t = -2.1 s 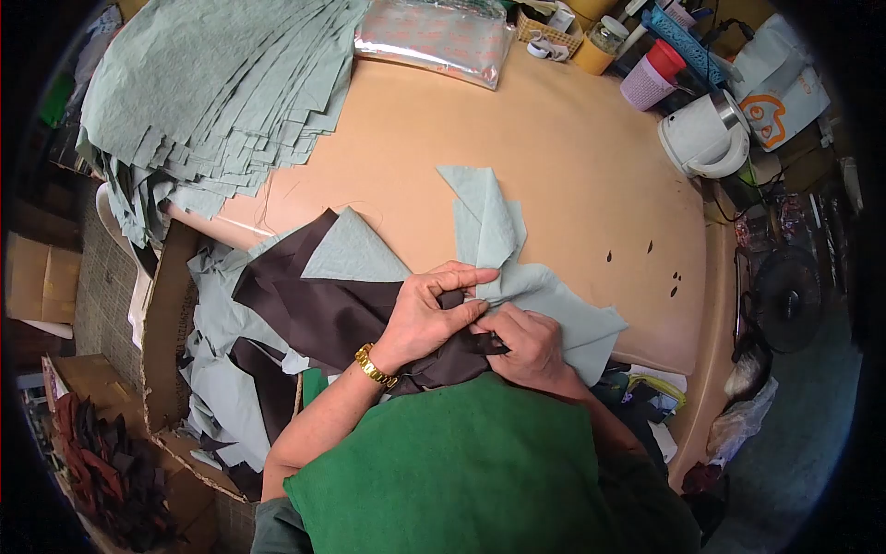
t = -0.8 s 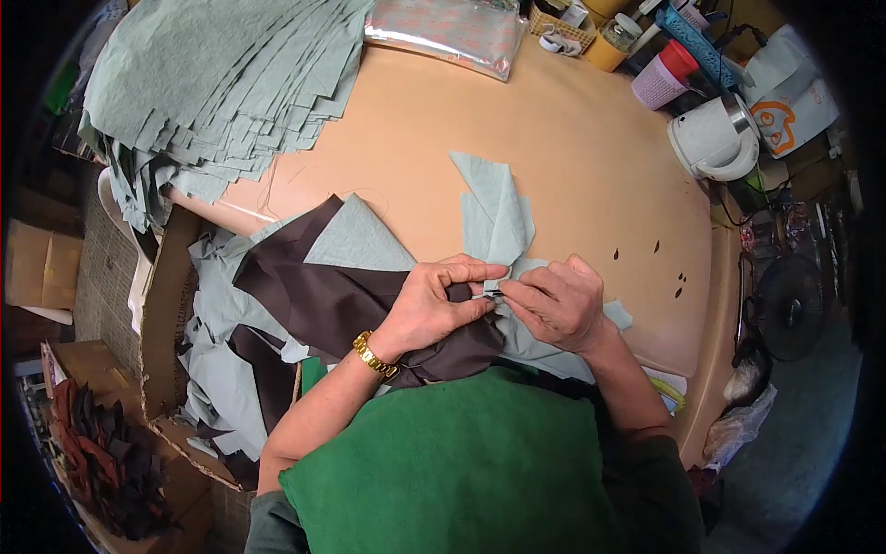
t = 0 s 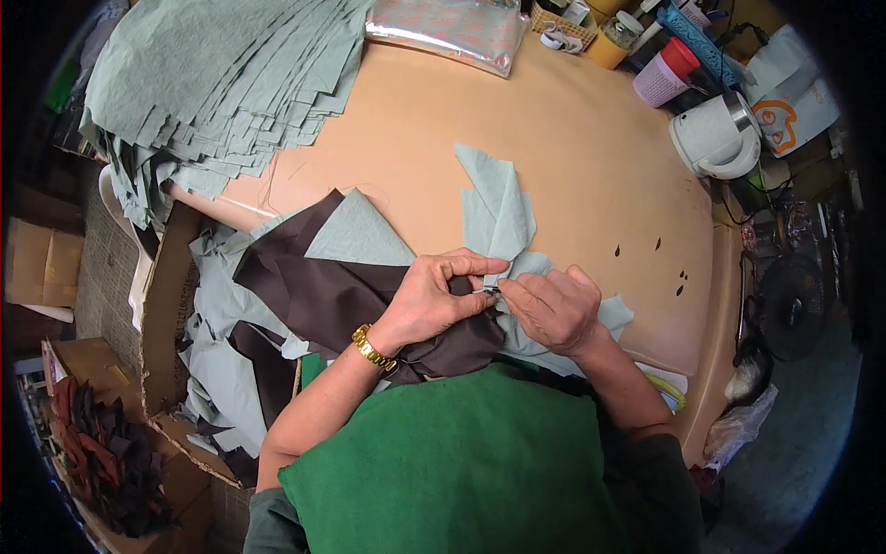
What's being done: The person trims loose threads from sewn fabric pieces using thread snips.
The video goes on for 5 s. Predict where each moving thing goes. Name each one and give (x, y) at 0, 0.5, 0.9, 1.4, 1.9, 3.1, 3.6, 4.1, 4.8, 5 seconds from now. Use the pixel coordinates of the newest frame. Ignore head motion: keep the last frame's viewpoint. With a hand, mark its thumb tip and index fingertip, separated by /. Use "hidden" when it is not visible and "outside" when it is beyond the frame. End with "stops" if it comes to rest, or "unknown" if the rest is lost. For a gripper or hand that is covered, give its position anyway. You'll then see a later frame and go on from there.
grey-green sewn fabric piece with brown lining: (395, 291) (394, 290) (452, 244) (579, 145) (431, 145) (363, 153) (346, 155) hidden outside (388, 77)
black thread snips: (494, 289) (496, 287) (470, 307) outside (626, 130) (440, 66) (449, 39) hidden outside (618, 7)
left hand: (490, 305)/(504, 272) (489, 304)/(504, 268) (516, 152)/(523, 43) (276, 170)/(232, 2) (495, 332)/(492, 233) (287, 183)/(256, 158) (260, 216)/(233, 204) unknown
right hand: (516, 299)/(509, 280) (511, 293)/(508, 283) (430, 319)/(462, 254) (714, 25)/outside (611, 124)/(614, 121) (421, 82)/(445, 63) (416, 51)/(423, 42) unknown

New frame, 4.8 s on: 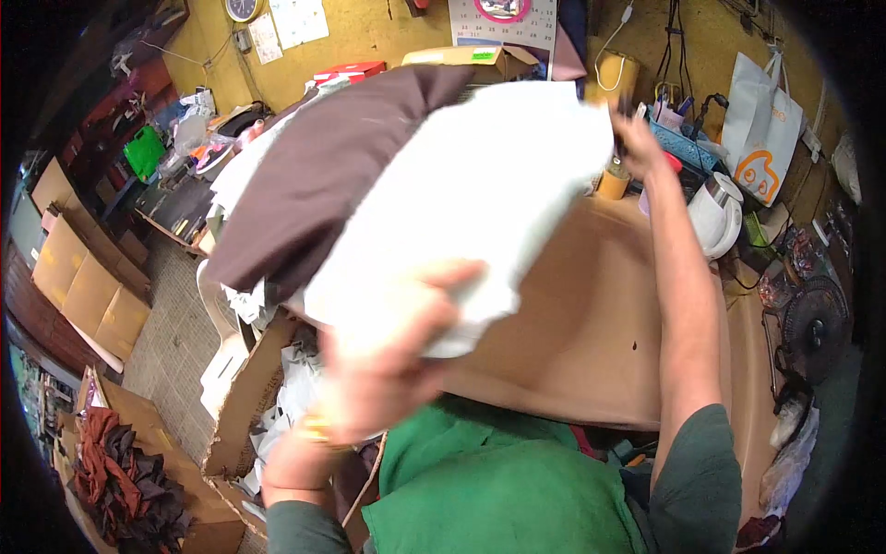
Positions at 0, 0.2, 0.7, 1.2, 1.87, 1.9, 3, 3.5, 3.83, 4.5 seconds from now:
grey-green sewn fabric piece with brown lining: (415, 187) (465, 244) (481, 268) (476, 260) (482, 262) (482, 262) (495, 287) stops
black thread snips: (626, 111) (591, 169) (468, 341) (496, 274) (480, 297) (479, 297) (503, 374) stops
left hand: (438, 344)/(449, 322) (527, 397)/(532, 346) (550, 402)/(533, 358) (450, 342)/(454, 325) (468, 331)/(455, 316) (468, 331)/(457, 315) (497, 384)/(503, 345) (500, 389)/(505, 344) (502, 390)/(503, 340) (496, 367)/(477, 324)
right hand: (604, 105)/(597, 112) (635, 198)/(633, 201) (480, 348)/(458, 324) (478, 272)/(489, 286) (463, 295)/(478, 307) (463, 295)/(477, 307) (513, 359)/(503, 354) stops

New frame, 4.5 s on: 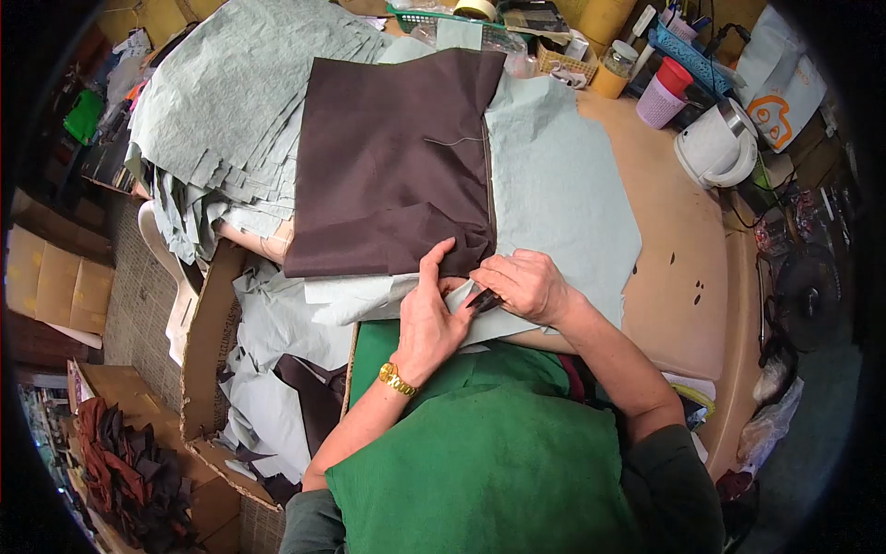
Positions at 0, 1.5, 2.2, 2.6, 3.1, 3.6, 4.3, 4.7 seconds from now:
grey-green sewn fabric piece with brown lining: (471, 191) (483, 203) (485, 202) (484, 204) (483, 206) (485, 209) (488, 209) (476, 254)
black thread snips: (483, 299) (505, 284) (512, 307) (508, 308) (504, 302) (528, 309) (529, 314) (632, 195)
left hand: (473, 294)/(447, 240) (482, 318)/(486, 298) (485, 317)/(489, 289) (483, 319)/(489, 289) (488, 324)/(494, 289) (491, 329)/(491, 294) (474, 309)/(480, 296) (373, 362)/(368, 352)
right hand: (489, 287)/(478, 274) (491, 286)/(495, 280) (517, 318)/(517, 296) (513, 318)/(513, 297) (517, 307)/(512, 297) (519, 308)/(521, 294) (540, 317)/(538, 280) (617, 195)/(623, 204)

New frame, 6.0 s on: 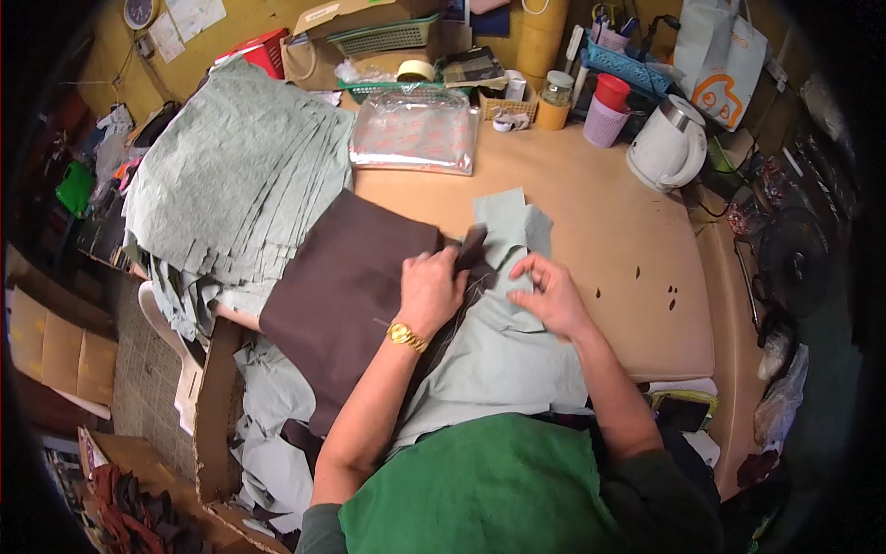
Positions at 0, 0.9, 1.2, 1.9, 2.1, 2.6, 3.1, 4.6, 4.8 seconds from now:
grey-green sewn fabric piece with brown lining: (443, 332) (452, 325) (457, 328) (441, 337) (442, 338) (438, 338) (440, 339) (403, 327) (415, 339)
black thread snips: (534, 281) (555, 204) (574, 150) (497, 232) (522, 205) (507, 178) hidden (488, 321) (486, 304)
left hand: (464, 276)/(456, 242) (446, 299)/(451, 283) (458, 339)/(469, 321) (441, 309)/(437, 298) (454, 317)/(458, 307) (454, 316)/(447, 311) (462, 320)/(461, 280) (469, 268)/(477, 260) (456, 271)/(456, 258)
right hand: (510, 294)/(514, 277) (536, 210)/(541, 212) (540, 153)/(543, 153) (492, 239)/(504, 221) (503, 213)/(510, 202) (480, 180)/(469, 174) (461, 194)/(453, 187) (458, 327)/(471, 324) (468, 311)/(474, 318)

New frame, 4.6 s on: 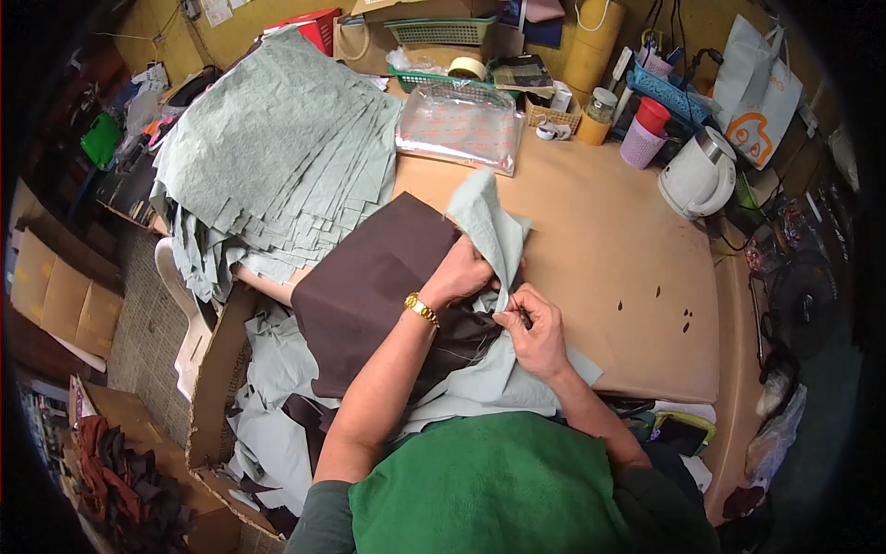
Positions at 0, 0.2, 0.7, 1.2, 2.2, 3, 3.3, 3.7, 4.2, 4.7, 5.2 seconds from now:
grey-green sewn fabric piece with brown lining: (436, 312) (445, 325) (453, 316) (438, 316) (432, 314) (425, 317) (426, 323) (427, 314) (466, 312) (472, 306) (486, 271)
black thread snips: (521, 316) (519, 300) (529, 295) (521, 313) (514, 308) (505, 316) (503, 318) (545, 301) (585, 313) (634, 250) (503, 62)
left hand: (508, 262)/(516, 256) (492, 265)/(494, 252) (494, 321)/(485, 313) (497, 324)/(499, 305) (497, 327)/(504, 303) (500, 326)/(507, 304) (499, 331)/(506, 304) (493, 329)/(508, 297) (423, 291)/(422, 273) (380, 278)/(377, 280) (406, 282)/(459, 279)
right hand: (491, 318)/(504, 317) (501, 304)/(506, 312) (509, 291)/(515, 300) (507, 314)/(506, 299) (525, 314)/(522, 301) (524, 317)/(515, 309) (525, 320)/(514, 311) (531, 305)/(533, 289) (558, 318)/(558, 320) (612, 244)/(597, 229) (468, 65)/(448, 76)

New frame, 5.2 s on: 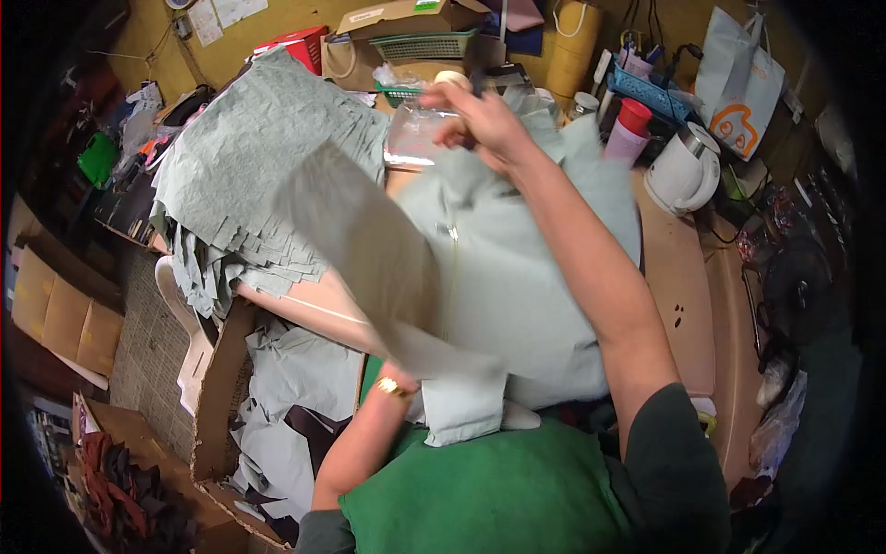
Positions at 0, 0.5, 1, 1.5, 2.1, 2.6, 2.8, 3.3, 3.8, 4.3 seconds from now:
grey-green sewn fabric piece with brown lining: (471, 277) (472, 302) (452, 289) (428, 294) (421, 316) (430, 308) (429, 304) (426, 322) (418, 327) (422, 320)
black thread snips: (478, 76) (546, 190) (582, 269) (632, 245) (423, 250) (450, 232) (449, 233) (436, 251) (446, 215) (537, 155)
left hand: (395, 291)/(446, 286) (351, 326)/(314, 289) (437, 423)/(442, 346) (441, 398)/(447, 360) (322, 383)/(324, 381) (372, 219)/(356, 225) (332, 255)/(324, 254) (348, 250)/(331, 272) (393, 223)/(383, 205) (326, 356)/(302, 336)
right hand: (444, 82)/(427, 93) (571, 224)/(571, 232) (579, 279)/(586, 279) (604, 263)/(596, 239) (422, 252)/(420, 245) (440, 237)/(442, 228) (433, 239)/(435, 234) (429, 257)/(427, 252) (429, 238)/(418, 229) (506, 164)/(504, 162)

